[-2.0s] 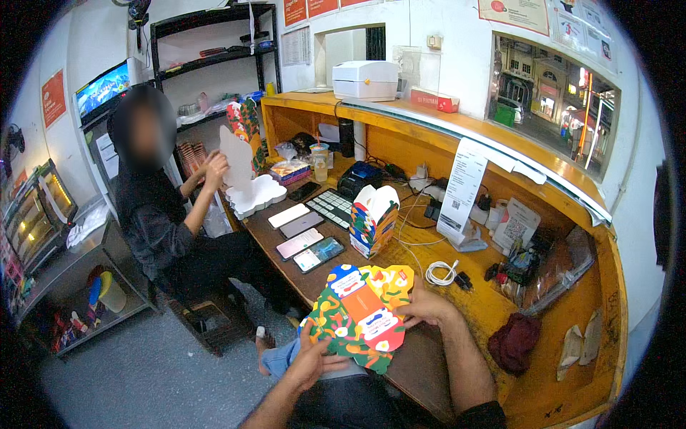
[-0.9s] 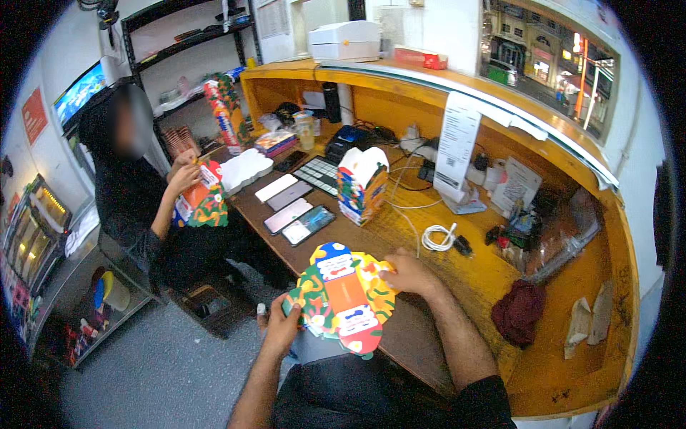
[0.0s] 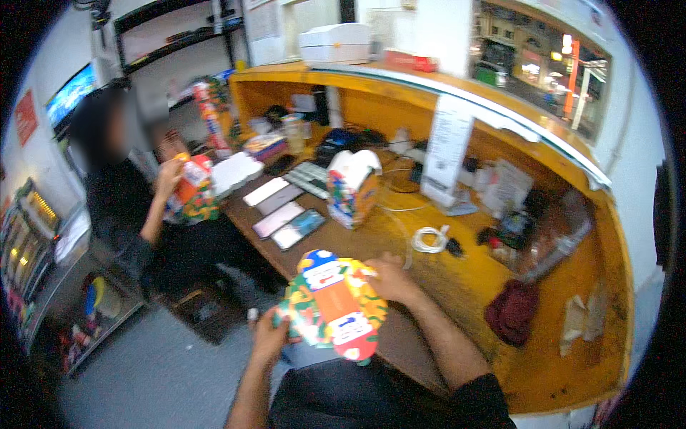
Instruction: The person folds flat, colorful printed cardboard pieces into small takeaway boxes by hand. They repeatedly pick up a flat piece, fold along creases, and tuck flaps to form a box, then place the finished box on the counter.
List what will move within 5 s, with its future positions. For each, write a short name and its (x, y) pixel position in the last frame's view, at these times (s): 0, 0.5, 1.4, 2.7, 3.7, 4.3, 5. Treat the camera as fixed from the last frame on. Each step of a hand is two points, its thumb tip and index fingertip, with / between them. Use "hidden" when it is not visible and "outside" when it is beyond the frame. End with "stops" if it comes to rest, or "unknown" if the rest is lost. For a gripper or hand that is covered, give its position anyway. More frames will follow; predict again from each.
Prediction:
stack of flat printed cardboard box blanks: (334, 301) (339, 260) (372, 312) (376, 317) (369, 322) (393, 311) (396, 302)
left hand: (288, 316)/(284, 306) (276, 279)/(271, 265) (314, 315)/(309, 294) (327, 330)/(317, 300) (332, 338)/(325, 310) (354, 362)/(357, 339) (371, 337)/(374, 326)
right hand: (364, 280)/(365, 266) (402, 257)/(405, 244) (425, 314)/(436, 293) (422, 308)/(425, 293) (413, 302)/(415, 298) (369, 365)/(368, 349) (380, 345)/(391, 345)

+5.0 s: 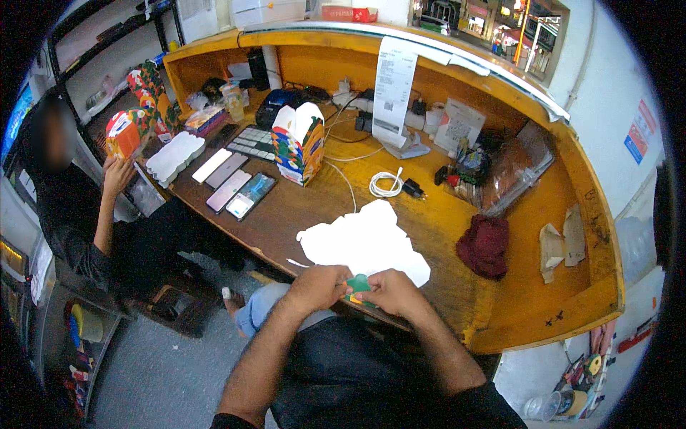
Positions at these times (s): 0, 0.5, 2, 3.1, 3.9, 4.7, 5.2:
stack of flat printed cardboard box blanks: (363, 251) (352, 256) (343, 256) (350, 270) stops
left hand: (346, 292)/(347, 280) (300, 286)/(307, 277) (342, 311)/(344, 303) (351, 258)/(344, 233) (342, 266)/(339, 237) (361, 273)/(359, 253) (362, 276)/(364, 252)
right hand: (358, 298)/(368, 296) (389, 309)/(384, 284) (354, 243)/(357, 229) (359, 231)/(357, 216) (365, 230)/(371, 218) (394, 261)/(397, 245) (390, 267)/(387, 256)

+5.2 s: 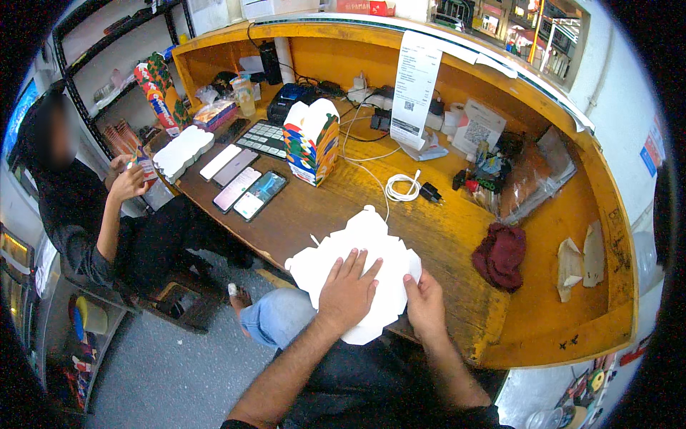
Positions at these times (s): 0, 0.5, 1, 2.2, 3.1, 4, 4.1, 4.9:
stack of flat printed cardboard box blanks: (359, 273) (340, 270) (344, 270) (348, 263) (339, 263) (336, 256) (334, 255) (352, 269)
left hand: (375, 283)/(378, 259) (370, 288)/(370, 261) (332, 267)/(325, 245) (353, 305)/(357, 274) (329, 316)/(335, 302) (336, 280)/(318, 251) (337, 280)/(319, 251) (332, 312)/(340, 303)
right hand: (404, 277)/(402, 264) (361, 286)/(373, 256) (339, 298)/(360, 261) (389, 298)/(411, 249) (361, 315)/(357, 301) (350, 280)/(344, 248) (347, 281)/(341, 249) (379, 257)/(387, 221)

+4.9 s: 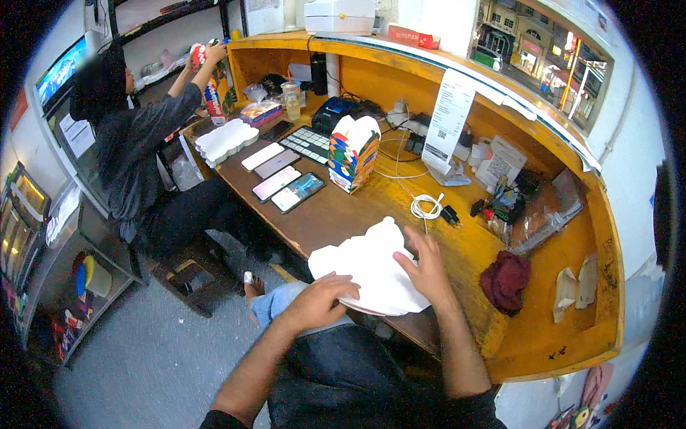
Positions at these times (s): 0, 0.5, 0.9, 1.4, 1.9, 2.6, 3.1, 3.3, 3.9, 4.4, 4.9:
stack of flat printed cardboard box blanks: (371, 270) (375, 274) (371, 288) (357, 300) (346, 301) (358, 300) (362, 279) (361, 278) (364, 282) (359, 282) (341, 276)
left hand: (347, 306)/(356, 299) (355, 281)/(356, 265) (355, 288)/(360, 266) (347, 289)/(354, 270) (344, 281)/(362, 257) (349, 268)/(358, 248) (344, 257)/(340, 235) (371, 293)/(377, 261) (378, 293)/(379, 264) (377, 287)/(379, 263) (376, 285)/(375, 259)
right hand: (396, 263)/(408, 233) (386, 264)/(394, 238) (388, 274)/(395, 255) (390, 296)/(378, 275) (379, 318)/(363, 294) (387, 292)/(384, 278) (408, 287)/(415, 273) (407, 282)/(412, 270) (408, 296)/(407, 284) (392, 299)/(397, 281) (365, 301)/(368, 272)

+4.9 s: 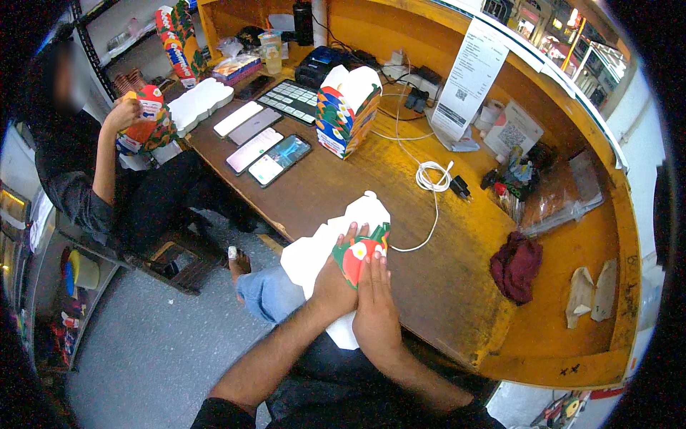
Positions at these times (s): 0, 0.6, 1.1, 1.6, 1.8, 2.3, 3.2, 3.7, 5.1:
stack of flat printed cardboard box blanks: (337, 262) (335, 260) (334, 267) (365, 296) (365, 301) (378, 277) (383, 246) (385, 234) (401, 289)
left hand: (378, 272)/(376, 239) (374, 258)/(387, 234) (372, 252)/(384, 232) (282, 260)/(306, 239) (297, 272)/(323, 255) (317, 282)/(337, 265) (346, 247)/(339, 232) (368, 240)/(350, 217) (361, 299)/(363, 269)
right hand: (366, 292)/(369, 259) (340, 304)/(350, 269) (322, 308)/(341, 266) (409, 256)/(423, 225) (392, 300)/(405, 260) (372, 318)/(376, 290) (386, 266)/(404, 237) (381, 268)/(380, 233) (381, 298)/(377, 287)

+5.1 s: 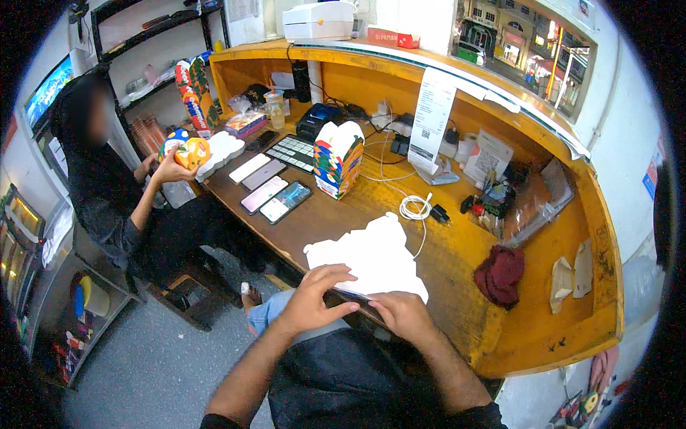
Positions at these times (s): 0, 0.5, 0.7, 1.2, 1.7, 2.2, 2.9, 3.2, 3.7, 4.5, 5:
stack of flat printed cardboard box blanks: (367, 262) (365, 251) (364, 243) (369, 223) stops
colorful cardboard takeaway box blank: hidden (357, 284) (362, 279) (364, 205) (286, 255) (290, 287) (290, 303) (286, 300) (276, 311) (276, 317) (281, 321)
left hand: (354, 304)/(354, 279) (370, 305)/(340, 253) (365, 302)/(342, 268) (350, 274)/(301, 234) (283, 279)/(273, 253) (204, 325)/(260, 262) (287, 317)/(283, 266) (278, 294)/(275, 269) (273, 304)/(267, 277) (281, 311)/(276, 291) (289, 321)/(278, 291)
right hand: (373, 306)/(369, 297) (374, 294)/(371, 291) (381, 285)/(376, 287) (400, 214)/(393, 210) (326, 244)/(323, 227) (299, 261)/(298, 230) (299, 274)/(296, 250) (300, 274)/(294, 260) (310, 281)/(289, 263) (309, 298)/(290, 285) (312, 293)/(293, 291)

